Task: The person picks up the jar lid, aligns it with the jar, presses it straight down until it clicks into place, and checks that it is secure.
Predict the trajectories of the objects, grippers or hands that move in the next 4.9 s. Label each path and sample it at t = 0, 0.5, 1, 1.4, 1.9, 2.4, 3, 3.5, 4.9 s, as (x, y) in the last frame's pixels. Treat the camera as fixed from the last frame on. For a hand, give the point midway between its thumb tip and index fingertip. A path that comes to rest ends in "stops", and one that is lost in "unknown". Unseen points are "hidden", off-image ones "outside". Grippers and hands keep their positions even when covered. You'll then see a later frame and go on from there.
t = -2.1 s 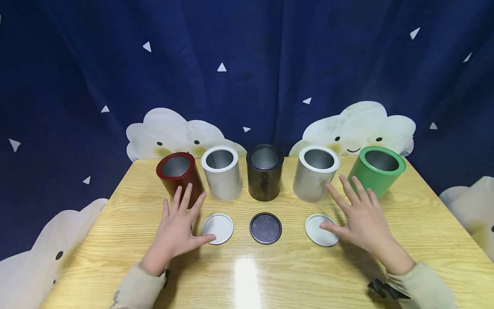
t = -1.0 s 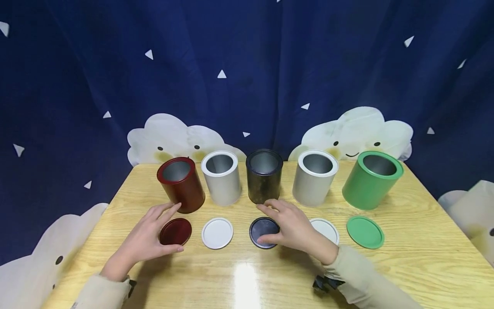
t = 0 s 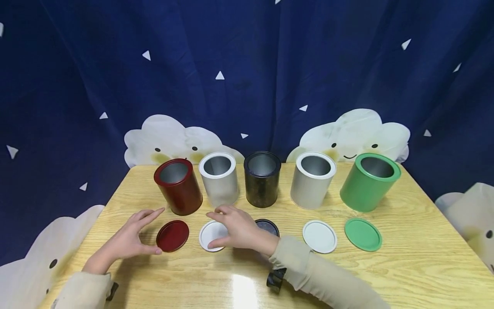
dark red jar lid: (173, 236) (173, 236) (173, 236) (173, 236) (173, 232) (173, 231) (173, 227) (173, 222) (169, 199)
left hand: (167, 230) (165, 231) (166, 232) (167, 236) (169, 236) (168, 235) (168, 230) (168, 227) (160, 207)
right hand: (210, 231) (194, 235) (186, 238) (185, 238) (186, 238) (182, 235) (184, 229) (184, 225) (182, 201)

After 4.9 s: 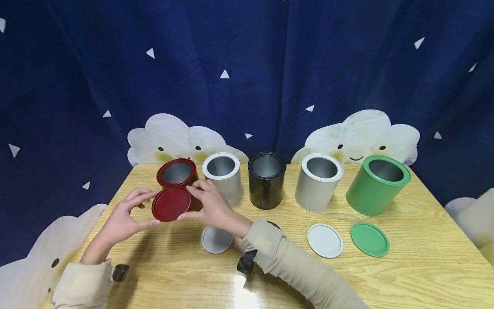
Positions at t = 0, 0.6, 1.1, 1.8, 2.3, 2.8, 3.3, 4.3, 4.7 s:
dark red jar lid: (171, 203) (171, 187) (172, 174) (173, 171) stops
left hand: (162, 207) (162, 193) (163, 180) (166, 175) stops
right hand: (185, 203) (184, 187) (183, 174) (183, 170) (184, 171) stops

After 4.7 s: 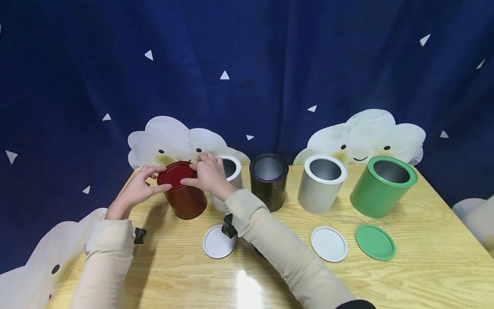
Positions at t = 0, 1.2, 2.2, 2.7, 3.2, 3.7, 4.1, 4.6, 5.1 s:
left hand: (170, 178) (167, 173) (175, 191) (185, 205) (198, 218) (204, 227) (209, 233) (210, 238) (213, 241)
right hand: (188, 173) (191, 171) (206, 190) (218, 207) (227, 218) (231, 223) (232, 231) (231, 237) (232, 240)

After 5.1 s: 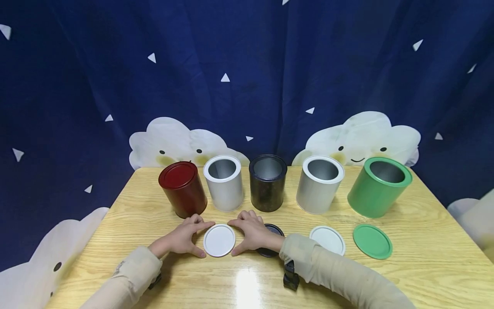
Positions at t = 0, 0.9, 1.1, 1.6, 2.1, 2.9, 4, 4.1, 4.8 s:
white jar lid: (219, 240) (221, 241) (221, 241) (221, 235) (222, 229) (221, 218) (220, 189) (220, 186) (222, 170)
left hand: (213, 239) (215, 239) (215, 239) (216, 235) (217, 229) (215, 217) (208, 191) (208, 189) (212, 172)
right hand: (231, 239) (231, 239) (231, 239) (233, 234) (234, 228) (234, 216) (233, 189) (233, 187) (234, 171)

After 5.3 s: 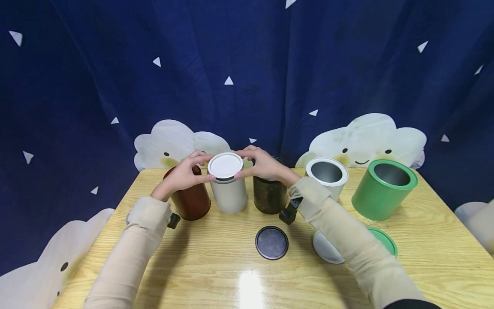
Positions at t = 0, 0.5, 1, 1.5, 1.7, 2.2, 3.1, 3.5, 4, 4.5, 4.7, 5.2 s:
left hand: (217, 168) (217, 168) (219, 170) (218, 171) (219, 171) (218, 172) (222, 170) (223, 174) (226, 184) (232, 193) (235, 197) (244, 208)
right hand: (237, 165) (237, 165) (238, 167) (238, 167) (238, 169) (238, 169) (247, 168) (252, 170) (260, 180) (271, 188) (275, 192) (284, 200)

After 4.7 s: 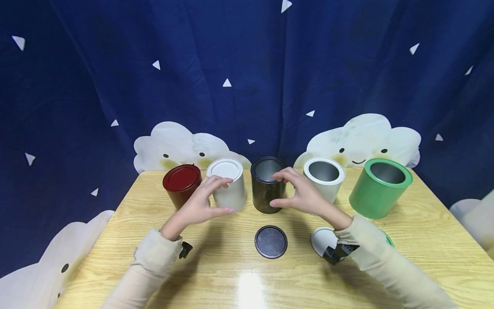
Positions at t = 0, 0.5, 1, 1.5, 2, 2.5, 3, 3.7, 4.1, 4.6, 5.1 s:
left hand: (234, 196) (243, 207) (249, 216) (256, 225) (260, 231) (261, 235) (261, 240) (265, 240) (265, 240) (264, 237) (264, 234)
right hand: (273, 191) (282, 199) (288, 206) (291, 216) (287, 225) (283, 237) (284, 240) (282, 241) (282, 241) (282, 239) (283, 235)

